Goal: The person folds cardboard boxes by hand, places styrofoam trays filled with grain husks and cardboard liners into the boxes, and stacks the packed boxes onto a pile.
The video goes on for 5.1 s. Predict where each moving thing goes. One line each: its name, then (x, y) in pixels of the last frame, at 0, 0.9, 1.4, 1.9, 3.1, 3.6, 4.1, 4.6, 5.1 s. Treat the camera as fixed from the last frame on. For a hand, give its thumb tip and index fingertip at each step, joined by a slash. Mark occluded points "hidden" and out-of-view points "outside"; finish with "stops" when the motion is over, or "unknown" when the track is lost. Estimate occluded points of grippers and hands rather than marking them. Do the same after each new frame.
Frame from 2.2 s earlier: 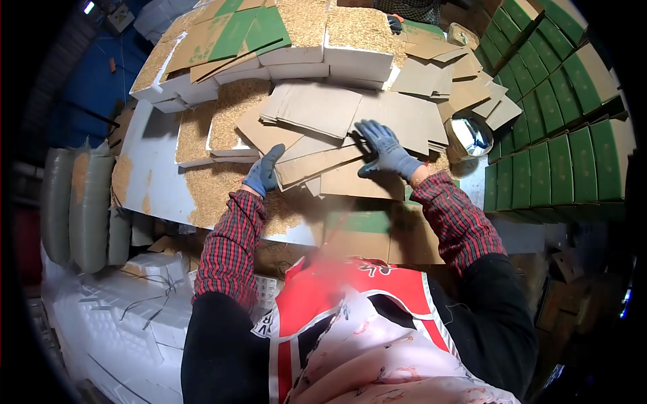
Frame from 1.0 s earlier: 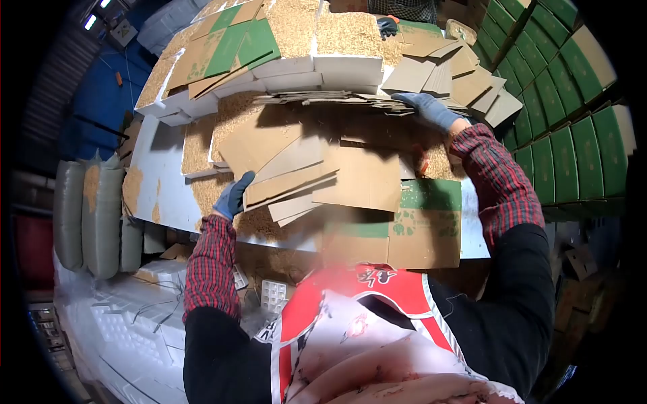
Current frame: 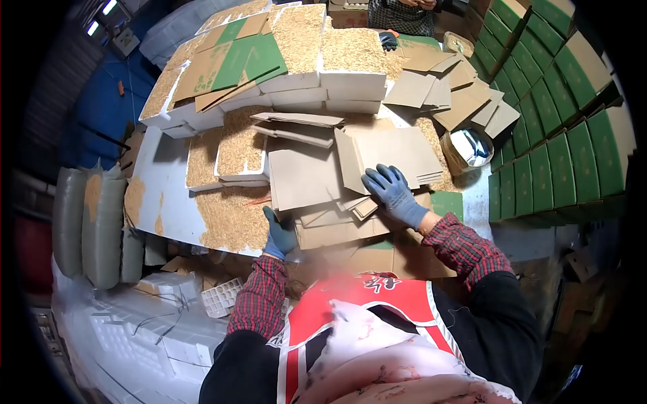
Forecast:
stack of grey cardboard liners: (364, 162) (370, 173) (370, 169) (358, 133) (354, 128) stops
stack of brown cardboard liners: (329, 220) (343, 228) (343, 228) (331, 180) stops
small bunch of cardboard liners: (298, 128) (297, 93) (345, 166) hidden hidden hidden hidden hidden hidden
green and brown cardboard box: (404, 247) (404, 247) (404, 247) (404, 247) (427, 232) (450, 244) (456, 249) (436, 249) (452, 236)
left hand: (287, 210)/(291, 201) (270, 129)/(274, 110) (289, 222)/(272, 210) (281, 159)/(281, 154) (395, 278)/(400, 239) (395, 256)/(403, 224) (453, 252)/(471, 231) (444, 249)/(452, 239) (409, 268)/(427, 250)
right hand: (377, 196)/(366, 178) (385, 205)/(374, 189) (418, 221)/(431, 212) (379, 204)/(377, 205) (448, 199)/(462, 183) (480, 218)/(496, 198) (494, 238)/(479, 220) (464, 254)/(475, 226) (491, 237)/(477, 225)

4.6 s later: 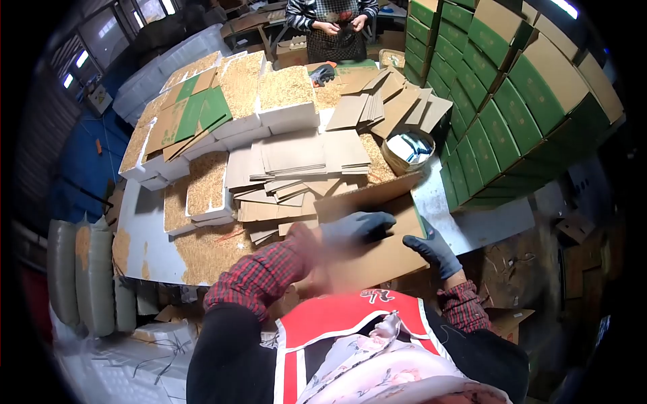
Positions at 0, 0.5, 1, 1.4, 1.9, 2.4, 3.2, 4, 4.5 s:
green and brown cardboard box: (369, 237) (373, 219) (353, 250) (334, 250) (341, 251) (345, 252) (341, 252) (383, 244) (347, 249)
styrofoam tray of husks: (207, 185) (207, 185) (207, 185) (207, 185) (203, 187) (207, 185) (206, 184) (319, 248) (348, 244)
left hand: (380, 236)/(389, 227) (341, 257)/(354, 237) (299, 233)/(311, 230) (214, 214)/(214, 215) (227, 159)/(225, 151) (202, 209)/(196, 204) (208, 199)/(203, 198) (261, 250)/(276, 248) (322, 255)/(317, 243)
right hand: (407, 240)/(417, 213) (428, 216)/(416, 210) (379, 224)/(391, 208) (361, 219)/(368, 209) (368, 224)/(379, 213) (372, 222)/(375, 218) (369, 221)/(379, 213) (376, 216)/(367, 215) (384, 203)/(386, 191)

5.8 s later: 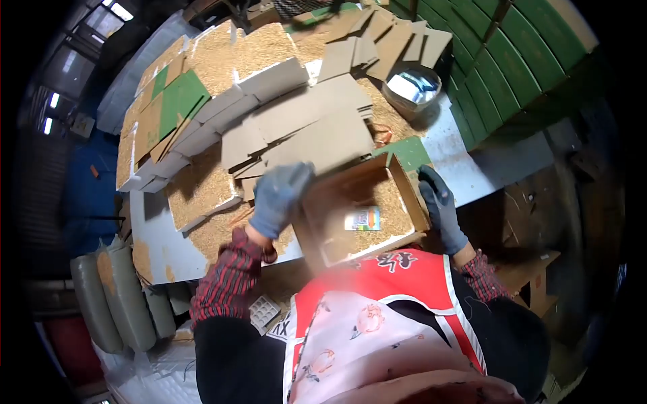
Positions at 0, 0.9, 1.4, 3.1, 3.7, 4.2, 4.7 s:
green and brown cardboard box: (359, 212) (368, 212) (496, 192) (426, 146) stops
green and brown cardboard box: (406, 157) (406, 157) (406, 157) (340, 208) (341, 215) (347, 199) (321, 186)
cardboard liner sheet: (318, 144) (382, 217) (490, 185) (443, 145) stops
left hand: (306, 188)/(311, 176) (330, 220)/(323, 212) (371, 255)/(363, 215) (270, 274)/(275, 241) (270, 236)/(259, 207) (334, 219)/(350, 210) (233, 193)/(243, 178)
right hand: (420, 185)/(421, 171) (399, 201)/(409, 180) (513, 213)/(518, 207) (426, 173)/(411, 175) (372, 208)/(369, 186) (383, 242)/(385, 197) (391, 203)/(387, 155)

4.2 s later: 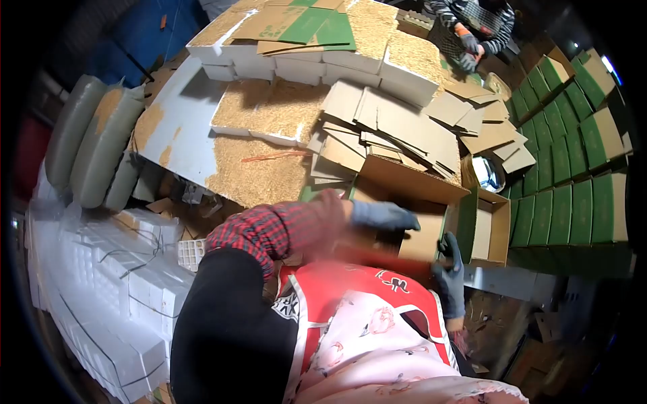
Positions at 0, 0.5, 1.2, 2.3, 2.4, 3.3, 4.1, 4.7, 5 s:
green and brown cardboard box: (404, 217) (408, 193) (372, 222) (387, 225) (404, 230) (368, 220) stops
styrofoam tray of husks: (241, 107) (241, 107) (247, 110) (308, 175) (343, 202) (366, 231) (384, 218) hidden hidden
small printed card: hidden hidden hidden hidden hidden (479, 164) (408, 203) hidden hidden
cardboard liner sheet: hidden hidden hidden hidden hidden hidden (408, 122) (370, 226) (373, 227)
left hand: (403, 226)/(417, 228) (346, 140)/(362, 136) (219, 124)/(229, 129) (245, 179)/(262, 173) (277, 213)/(290, 189) (347, 230)/(333, 222) (389, 141)/(395, 132) (350, 254)/(353, 251) (327, 183)/(337, 178)
right hand: (430, 267)/(447, 236) (482, 242)/(483, 211) (411, 199)/(414, 200) (421, 197)/(418, 193) (426, 195)/(421, 191) (481, 171)/(485, 164) (419, 231)/(431, 208) (437, 227)/(435, 216) (427, 226)/(420, 219)

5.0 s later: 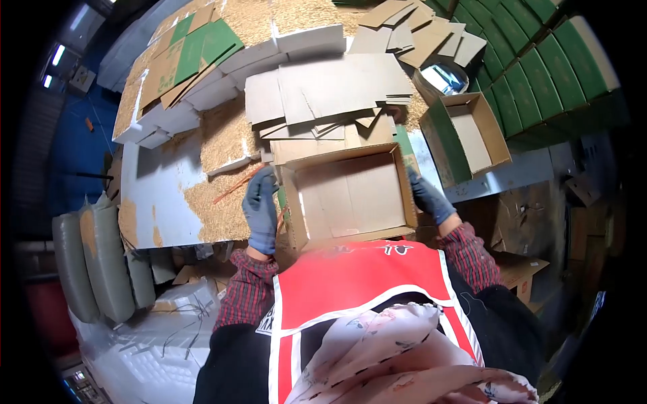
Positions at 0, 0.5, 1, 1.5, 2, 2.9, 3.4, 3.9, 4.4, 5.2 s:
green and brown cardboard box: (465, 136) (465, 136) (458, 133) (439, 144) stops
green and brown cardboard box: (346, 197) (367, 189) (522, 177) (481, 129) stops
green and brown cardboard box: (187, 53) (187, 53) (187, 53) (187, 53) (187, 53) (183, 56) (274, 84) (368, 158) (352, 178) (375, 180)
bunch of flattened green boxes: (202, 73) (202, 73) (202, 73) (202, 73) (202, 73) (204, 70) (272, 186) (279, 187) stops
cardboard liner sheet: (349, 202) (379, 195) (515, 173) (486, 134) stops
left hand: (282, 188)/(289, 177) (326, 177)/(313, 168) (440, 112)/(438, 95) (384, 175)/(379, 153) (232, 165)/(232, 159) (183, 73)/(187, 75) (196, 178)/(203, 166) (286, 186)/(269, 173) (240, 182)/(293, 185) (355, 141)/(331, 107)
right hand: (405, 169)/(397, 163) (406, 185)/(418, 164) (527, 210)/(530, 208) (486, 183)/(475, 180) (398, 191)/(411, 171) (408, 199)/(426, 185) (448, 150)/(438, 142) (455, 139)/(433, 137) (425, 123)/(424, 106) (425, 150)/(426, 123)

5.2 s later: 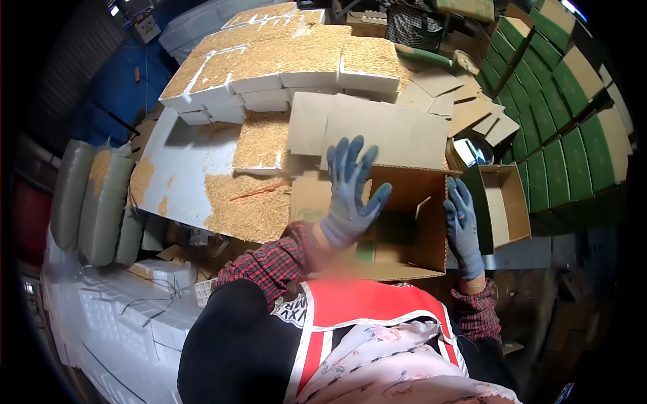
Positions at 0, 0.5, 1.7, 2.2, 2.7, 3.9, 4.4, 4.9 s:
green and brown cardboard box: (389, 222) (394, 225) (368, 227) (367, 226) (394, 228) (364, 223) stops
styrofoam tray of husks: (263, 143) (263, 143) (263, 141) (247, 143) (304, 192) (355, 231) stops
small printed card: hidden hidden hidden hidden hidden (461, 145) (479, 137) (389, 213)
left hand: (385, 183)/(376, 150) (416, 230)/(420, 221) (255, 160)/(255, 163) (232, 159)/(245, 160) (235, 195)/(255, 194) (324, 231)/(317, 207) (377, 155)/(385, 132) (374, 136)/(372, 125)
right hand: (438, 209)/(445, 186) (441, 269)/(448, 227) (402, 203)/(417, 192) (409, 199)/(420, 191) (415, 193)/(413, 182) (464, 153)/(468, 151) (479, 140)/(480, 139) (411, 227)/(417, 206)

